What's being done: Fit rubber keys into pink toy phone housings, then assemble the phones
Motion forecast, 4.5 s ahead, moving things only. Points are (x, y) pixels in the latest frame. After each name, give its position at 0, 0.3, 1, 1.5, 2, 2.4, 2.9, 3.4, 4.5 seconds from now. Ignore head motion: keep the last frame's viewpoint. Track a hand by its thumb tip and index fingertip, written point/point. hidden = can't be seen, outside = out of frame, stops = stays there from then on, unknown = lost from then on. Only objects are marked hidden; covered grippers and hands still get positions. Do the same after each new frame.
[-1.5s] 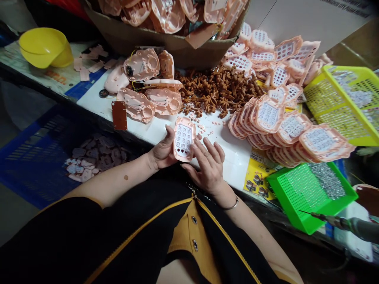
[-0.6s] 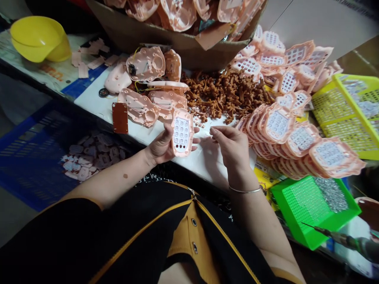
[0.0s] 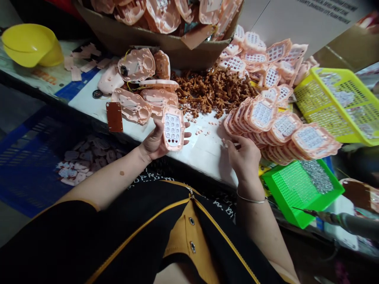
pink phone front housing with white keypad: (173, 129) (172, 129) (174, 128) (188, 134) (187, 134) (192, 133) (282, 107) (277, 112) (277, 112)
left hand: (160, 111)/(182, 115) (159, 110)/(181, 115) (159, 109)/(183, 116) (180, 118)/(199, 127) (177, 118)/(198, 127) (179, 121)/(202, 126) (181, 119)/(199, 125) (182, 133)/(185, 128) (176, 140)/(172, 117)
right hand: (225, 140)/(225, 137) (210, 136)/(207, 134) (203, 141)/(199, 137) (200, 149)/(194, 148) (183, 164)/(181, 153) (196, 155)/(187, 149) (273, 121)/(270, 121) (227, 144)/(227, 139) (207, 157)/(203, 154)

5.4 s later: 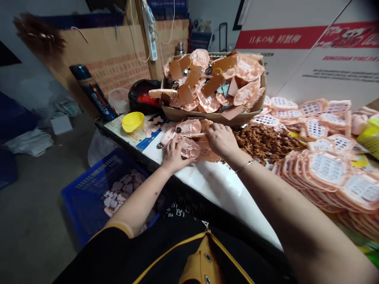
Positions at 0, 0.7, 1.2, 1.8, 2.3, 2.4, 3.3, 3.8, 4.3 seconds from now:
pink phone back housing: (204, 136) hidden hidden (246, 163) (232, 170) (229, 172) (233, 175) (253, 207) (248, 210)
green and brown circuit board: hidden hidden hidden (263, 216) (271, 219) (271, 219) (242, 202) (293, 219) hidden
left hand: (195, 160)/(184, 138) (205, 163)/(194, 139) (203, 173)/(196, 149) (295, 181)/(280, 143) (264, 202)/(248, 149) (258, 197)/(243, 152) (263, 221)/(251, 164) (278, 246)/(292, 198) (256, 249)/(276, 210)

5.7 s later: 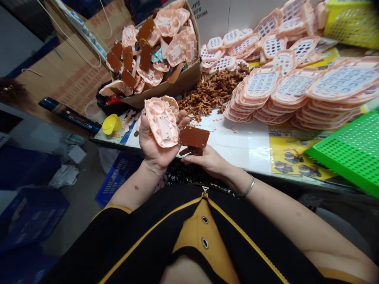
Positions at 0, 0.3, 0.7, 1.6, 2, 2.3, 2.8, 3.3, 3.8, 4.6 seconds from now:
pink phone back housing: (162, 122) (156, 126) (167, 135) (186, 151) (188, 151) (193, 155) (196, 158) (198, 155) (189, 156) (191, 162)
green and brown circuit board: (194, 136) (193, 132) (202, 137) (203, 180) (207, 178) hidden hidden hidden (206, 171) (216, 145)
small round black speaker: (185, 151) (193, 146) (224, 152) (199, 141) (200, 140) (201, 141) (202, 144) (196, 144) (190, 144) (191, 148)
left hand: (142, 111)/(168, 102) (142, 127)/(163, 104) unknown
right hand: (184, 159)/(183, 148) (194, 146)/(193, 142) (204, 153)/(207, 140) (200, 146)/(203, 143) (205, 145)/(199, 140) (206, 146)/(201, 140) (203, 146)/(205, 140) (197, 160)/(204, 152) (200, 162)/(199, 147) (216, 138)/(222, 132)

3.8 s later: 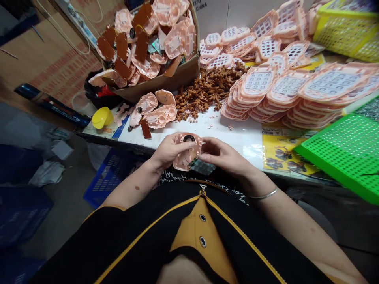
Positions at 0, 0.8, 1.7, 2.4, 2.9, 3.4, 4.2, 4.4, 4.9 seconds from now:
pink phone back housing: (187, 151) (188, 157) (190, 163) (189, 166) (192, 167) (194, 169) stops
green and brown circuit board: (204, 166) (214, 141) (206, 145) (202, 140) (206, 138) (207, 139) (205, 142) (210, 142) (204, 143)
small round black speaker: (189, 140) (188, 144) (191, 150) (190, 151) (194, 154) (196, 155) (195, 155) (195, 155) (198, 157)
left hand: (198, 144)/(199, 141) (194, 145)/(196, 143) (201, 156)/(200, 152) (199, 156)/(199, 155) (199, 159)/(202, 155) (201, 161)/(205, 157) (200, 159)/(203, 158) stops
right hand: (199, 158)/(197, 143) (215, 134)/(221, 128) (206, 139)/(208, 134) (203, 132)/(208, 132) (207, 130)/(214, 130) (208, 132)/(212, 129) (205, 147)/(209, 134) (210, 142)/(216, 139) (204, 136)/(211, 141)

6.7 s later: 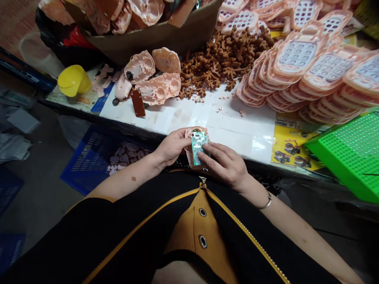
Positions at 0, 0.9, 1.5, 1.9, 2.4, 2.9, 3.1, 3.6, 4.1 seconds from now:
pink phone back housing: (197, 148) (197, 147) (197, 146) (197, 146) (198, 147) (204, 143) (218, 137) (277, 130) (273, 139)
green and brown circuit board: (200, 148) (200, 147) (199, 146) (200, 147) (201, 148) (206, 143) (220, 136) (277, 130) (275, 138)
left hand: (201, 141)/(207, 133) (200, 140)/(205, 131) (199, 139)/(204, 129) (201, 139)/(205, 130) (198, 142)/(204, 132) (211, 139)/(218, 129) (230, 136)/(233, 127) (291, 143)/(292, 122) (293, 145)/(294, 132)
right hand: (202, 163)/(195, 157) (202, 160)/(197, 153) (202, 158)/(197, 152) (203, 159)/(199, 153) (201, 161)/(198, 153) (199, 158)/(209, 124) (209, 151)/(225, 119) (251, 148)/(293, 114) (274, 152)/(294, 122)

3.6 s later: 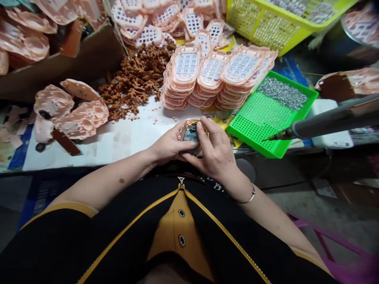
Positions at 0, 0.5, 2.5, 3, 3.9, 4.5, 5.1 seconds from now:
pink phone back housing: (191, 136) (196, 141) (217, 138) (214, 138) (211, 140) stops
green and brown circuit board: (191, 136) (197, 140) (218, 138) (215, 138) stops
grey electric screwdriver: (332, 121) (332, 121) hidden hidden (318, 106) (296, 96) hidden
left hand: (200, 145)/(201, 124) (207, 143)/(209, 129) (230, 141)/(225, 131) (227, 140)/(222, 131) (223, 142)/(221, 131) stops
right hand: (182, 155)/(193, 122) (201, 151)/(204, 123) unknown

